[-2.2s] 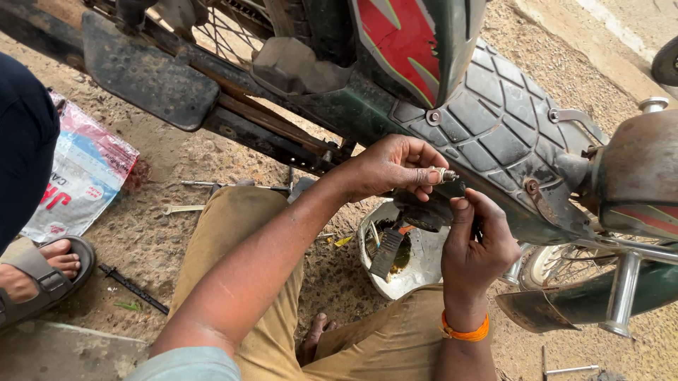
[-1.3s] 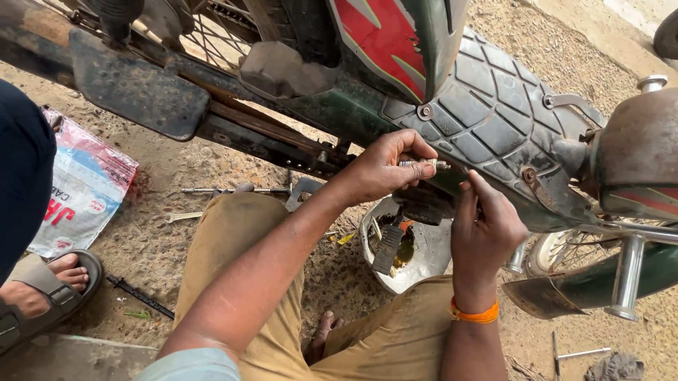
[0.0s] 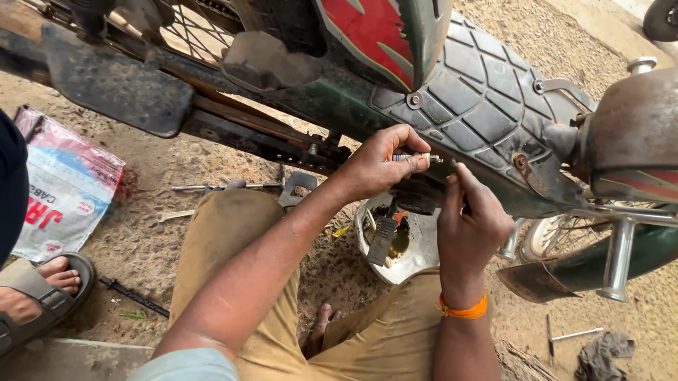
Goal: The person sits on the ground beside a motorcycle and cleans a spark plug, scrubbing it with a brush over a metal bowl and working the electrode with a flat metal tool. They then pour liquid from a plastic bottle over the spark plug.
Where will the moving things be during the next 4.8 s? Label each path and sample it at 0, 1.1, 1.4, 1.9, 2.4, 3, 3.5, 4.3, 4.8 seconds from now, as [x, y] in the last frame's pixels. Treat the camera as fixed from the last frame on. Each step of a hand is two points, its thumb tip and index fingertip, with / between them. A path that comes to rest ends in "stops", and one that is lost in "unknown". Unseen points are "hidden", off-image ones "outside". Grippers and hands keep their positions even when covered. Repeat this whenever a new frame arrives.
right hand: [456, 174]/[462, 163] [446, 174]/[449, 162] [442, 176]/[444, 161] [437, 176]/[443, 162] [441, 175]/[446, 161] [440, 179]/[443, 166] [442, 179]/[444, 166] [443, 180]/[446, 167] [439, 181]/[440, 169]

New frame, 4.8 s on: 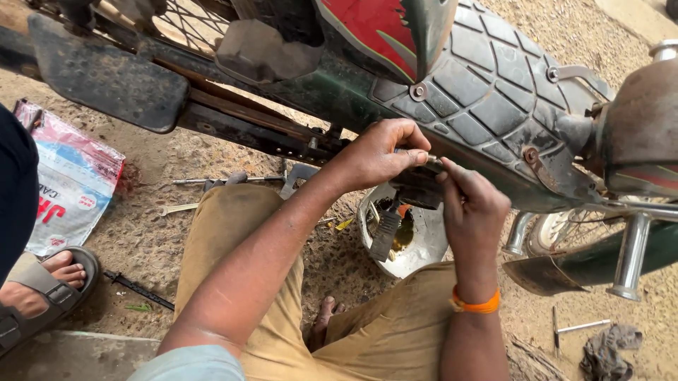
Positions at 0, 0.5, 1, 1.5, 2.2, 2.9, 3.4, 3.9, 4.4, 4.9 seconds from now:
thin metal tool with flat tip: [461, 195] [459, 196] [454, 193] [463, 196] [463, 192] [444, 192] [467, 205] [463, 200] [459, 195] [481, 204]
left hand: [426, 156]/[425, 152] [426, 155]/[425, 150] [423, 153]/[423, 150] [424, 152]/[423, 149] [425, 152]/[422, 150] [421, 148]/[422, 145] [423, 149]/[426, 149] [424, 149]/[425, 148] [422, 147]/[422, 151] [425, 139]/[433, 159]
right hand: [444, 172]/[446, 159] [442, 171]/[445, 157] [439, 168]/[442, 158] [449, 164]/[451, 151] [450, 168]/[451, 157] [432, 178]/[432, 164] [459, 174]/[464, 159] [450, 172]/[452, 158] [444, 170]/[446, 156] [469, 174]/[476, 162]

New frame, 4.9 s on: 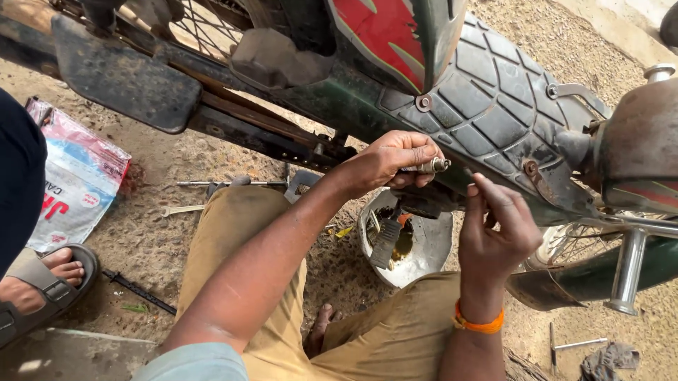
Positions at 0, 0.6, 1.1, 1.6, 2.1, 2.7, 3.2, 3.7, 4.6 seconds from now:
spark plug: [430, 165] [429, 169] [433, 170] [429, 173] [435, 175] [434, 180] [431, 185] [436, 186] [450, 179]
thin metal tool with flat tip: [486, 212] [471, 214] [470, 210] [470, 213] [473, 213] [481, 211] [473, 217] [480, 212] [480, 217]
left hand: [433, 147]/[439, 167] [435, 151]/[441, 171] [437, 153]/[439, 177] [438, 151]/[437, 184] [442, 156]/[445, 183] [441, 158]/[440, 185] [445, 165]/[431, 184] [447, 168]/[444, 182] [445, 185]/[453, 183]
right hand: [475, 183]/[482, 171] [455, 186]/[458, 175] [455, 187]/[458, 171] [462, 184]/[464, 167] [460, 183]/[469, 173] [459, 186]/[467, 173] [459, 185]/[462, 176] [460, 188]/[468, 179] [469, 188]/[475, 180]

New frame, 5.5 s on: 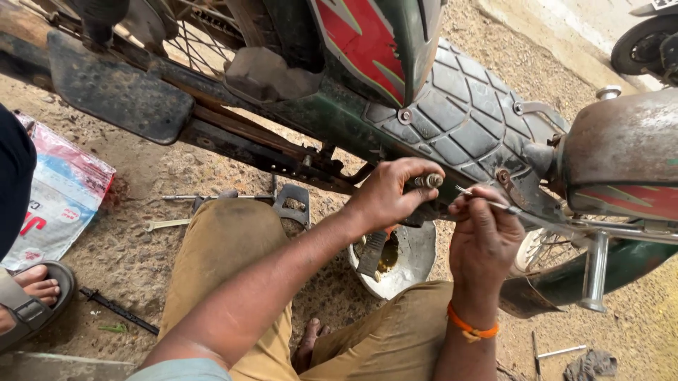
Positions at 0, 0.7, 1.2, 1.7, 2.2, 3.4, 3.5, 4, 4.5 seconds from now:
thin metal tool with flat tip: [519, 214] [499, 212] [484, 222] [484, 219] [494, 216] [504, 210] [502, 210] [504, 212] [511, 207]
left hand: [436, 192]/[440, 173] [425, 189]/[427, 171] [429, 187]/[435, 164] [429, 187]/[436, 162] [422, 193]/[434, 167] [419, 191]/[436, 169] [419, 192]/[436, 169] [418, 192]/[437, 169] [432, 199]/[444, 176]
right hand: [480, 203]/[478, 194] [456, 191]/[454, 184] [448, 197]/[448, 185] [451, 194]/[451, 182] [456, 194]/[456, 183] [460, 187]/[458, 181] [458, 188]/[457, 183] [453, 187]/[453, 181] [473, 184]/[468, 178]

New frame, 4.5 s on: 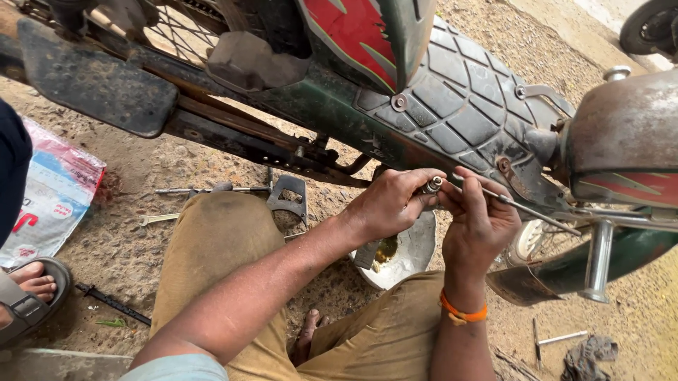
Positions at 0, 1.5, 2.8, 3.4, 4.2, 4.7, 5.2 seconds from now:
thin metal tool with flat tip: [515, 204] [504, 212] [505, 211] [504, 204] [509, 201] [521, 199] [508, 209]
left hand: [431, 196]/[444, 171] [435, 195]/[446, 170] [436, 199]/[441, 186] [432, 197]/[435, 192] [434, 199]/[437, 183] [439, 204]/[446, 188] [436, 199]/[438, 190]
right hand: [474, 179]/[469, 173] [461, 183]/[460, 174] [459, 175]/[460, 168] [451, 181]/[452, 173] [456, 178]/[456, 173] [476, 177]/[469, 174] [454, 180]/[452, 173]

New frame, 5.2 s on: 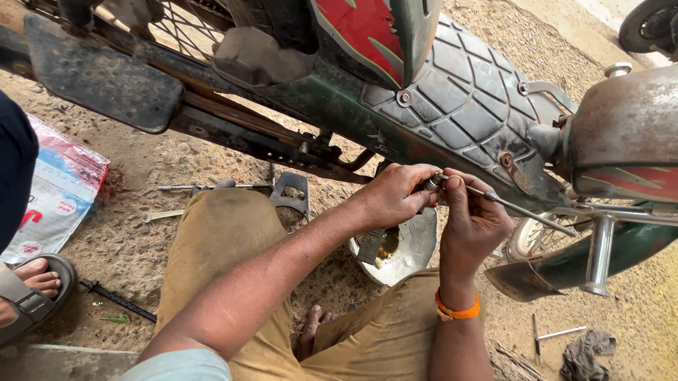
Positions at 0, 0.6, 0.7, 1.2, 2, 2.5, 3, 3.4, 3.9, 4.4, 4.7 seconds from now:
thin metal tool with flat tip: [509, 205] [508, 204] [505, 204] [516, 206] [513, 210] [512, 209] [524, 203] [518, 209] [514, 210] [517, 212] [510, 215]
left hand: [436, 196]/[438, 186] [434, 192]/[436, 187] [434, 194]/[440, 185] [438, 198]/[442, 184] [439, 199]/[446, 186] [439, 197]/[448, 180] [441, 193]/[438, 173] [432, 169]/[449, 169] [439, 177]/[439, 178] [436, 171]/[439, 174] [434, 171]/[439, 174]
right hand: [454, 177]/[452, 170] [456, 178]/[457, 172] [456, 178]/[457, 170] [470, 179]/[467, 171] [465, 181]/[463, 174] [464, 179]/[461, 173] [482, 180]/[476, 175] [475, 183]/[474, 174] [469, 182]/[468, 174] [479, 181]/[475, 173] [470, 183]/[470, 172]

